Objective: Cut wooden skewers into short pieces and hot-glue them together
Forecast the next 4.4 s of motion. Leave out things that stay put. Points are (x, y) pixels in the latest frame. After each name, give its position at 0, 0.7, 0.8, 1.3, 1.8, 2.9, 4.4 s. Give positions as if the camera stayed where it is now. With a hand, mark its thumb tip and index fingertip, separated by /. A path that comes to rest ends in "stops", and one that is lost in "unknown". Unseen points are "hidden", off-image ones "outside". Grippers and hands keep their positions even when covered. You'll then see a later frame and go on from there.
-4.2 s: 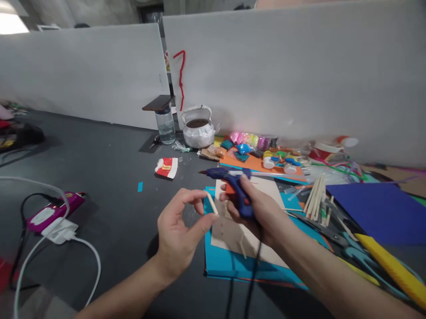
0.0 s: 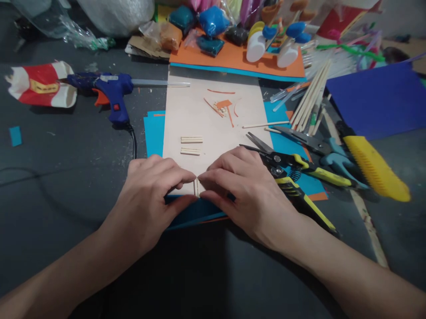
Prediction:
left hand: (190, 189)/(191, 185) (191, 188)/(194, 184) (193, 189)/(195, 185) (193, 188)/(194, 186) (188, 190)/(191, 184) (186, 178)/(192, 173) (195, 189)/(196, 178)
right hand: (204, 188)/(203, 186) (201, 189)/(201, 185) (202, 190)/(202, 185) (201, 188)/(200, 187) (197, 193)/(200, 186) (199, 188)/(202, 179) (223, 173)/(213, 170)

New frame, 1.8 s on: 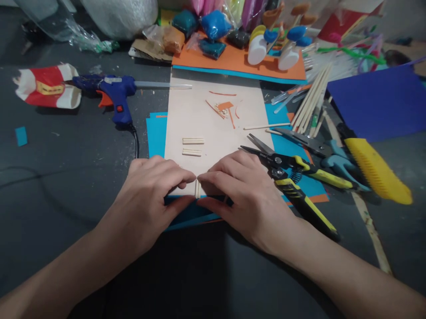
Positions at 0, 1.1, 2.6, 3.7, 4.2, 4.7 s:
blue hot glue gun: (116, 93) (116, 93) (116, 93) (116, 93) (114, 89) (104, 44)
short wooden skewer piece: (197, 188) (199, 184) (195, 186) (84, 113) (96, 109) (102, 120)
short wooden skewer piece: (200, 189) (202, 184) (198, 186) (91, 109) (100, 106) (107, 117)
left hand: (189, 191)/(193, 184) (187, 179)/(193, 174) (197, 190)/(197, 179) (93, 130)/(69, 95) (104, 122)/(86, 92) (116, 137)/(93, 103)
right hand: (198, 194)/(202, 186) (200, 189)/(203, 180) (225, 174)/(214, 171) (140, 99)/(154, 103) (109, 102)/(119, 95) (98, 63)/(116, 68)

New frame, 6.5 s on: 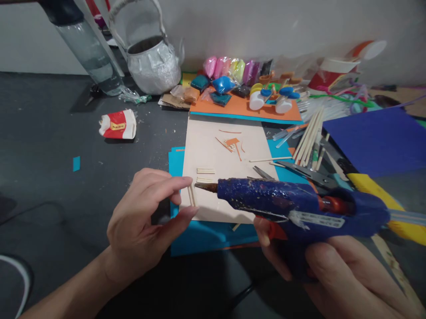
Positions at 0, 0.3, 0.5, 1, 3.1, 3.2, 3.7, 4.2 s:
blue hot glue gun: hidden (298, 212) (299, 213) (296, 212) (289, 213) stops
short wooden skewer piece: (190, 196) (191, 197) (191, 197) (190, 196) (185, 189) (185, 189) (183, 186) (182, 184)
short wooden skewer piece: (193, 195) (194, 196) (194, 196) (193, 196) (188, 188) (188, 188) (186, 185) (184, 183)
left hand: (190, 203)/(198, 179) (190, 202)/(199, 181) (189, 202)/(198, 179) (191, 203)/(201, 180) (184, 194)/(192, 172) (184, 195)/(191, 173) (183, 191)/(189, 171) (181, 191)/(185, 169)

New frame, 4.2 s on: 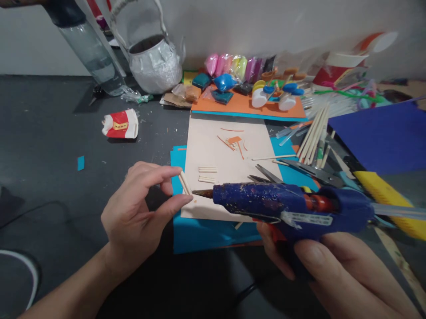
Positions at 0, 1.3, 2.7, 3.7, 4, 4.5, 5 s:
blue hot glue gun: (290, 213) (144, 122) (150, 131) stops
short wooden skewer piece: (183, 183) (137, 159) (203, 209) stops
short wooden skewer piece: (186, 183) (140, 157) (205, 208) stops
short wooden skewer piece: (239, 225) (239, 225) (239, 225) (211, 211) (208, 213) (207, 209) (206, 206)
left hand: (182, 190)/(186, 169) (142, 167)/(130, 147) (204, 214)/(204, 206) (202, 211)/(201, 204) stops
right hand: (287, 235)/(278, 259) (131, 112)/(138, 117) (222, 215)/(215, 212) (215, 217)/(220, 215) (215, 223)/(218, 225) (212, 216)/(217, 216) (209, 214)/(213, 212)

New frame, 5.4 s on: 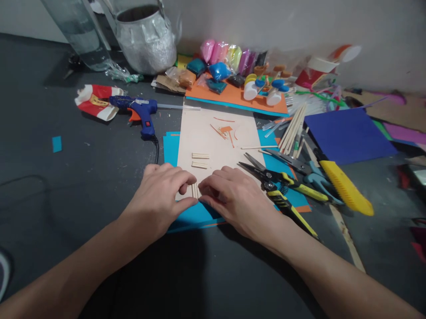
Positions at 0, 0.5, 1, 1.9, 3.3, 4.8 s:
left hand: (194, 194)/(192, 187) (192, 192)/(192, 189) (192, 187)/(193, 178) (194, 180)/(193, 176) (194, 187)/(189, 190) (207, 190)/(205, 195)
right hand: (202, 194)/(203, 193) (200, 196)/(200, 190) (194, 200)/(202, 194) (199, 196)/(203, 192) (197, 195)/(202, 193) (205, 200)/(200, 186)

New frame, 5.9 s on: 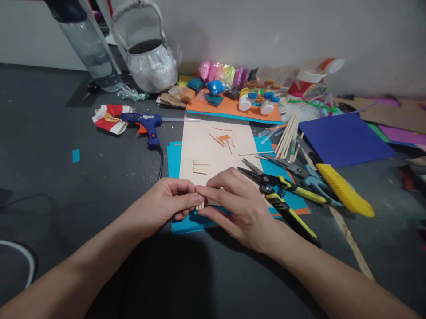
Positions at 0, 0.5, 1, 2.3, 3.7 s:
short wooden skewer piece: (198, 202) (200, 183) (203, 186) (201, 184) (196, 178)
short wooden skewer piece: (200, 202) (202, 183) (203, 187) (202, 186) (196, 180)
short wooden skewer piece: (202, 202) (204, 183) (204, 189) (202, 188) (196, 182)
left hand: (206, 197)/(201, 207) (193, 174)/(192, 181) (191, 177)/(191, 183) (200, 185)/(198, 186) (172, 169)/(177, 164)
right hand: (201, 209)/(193, 192) (206, 190)/(198, 182) (210, 182)/(210, 189) (210, 177)/(211, 188) (207, 190)/(198, 189)

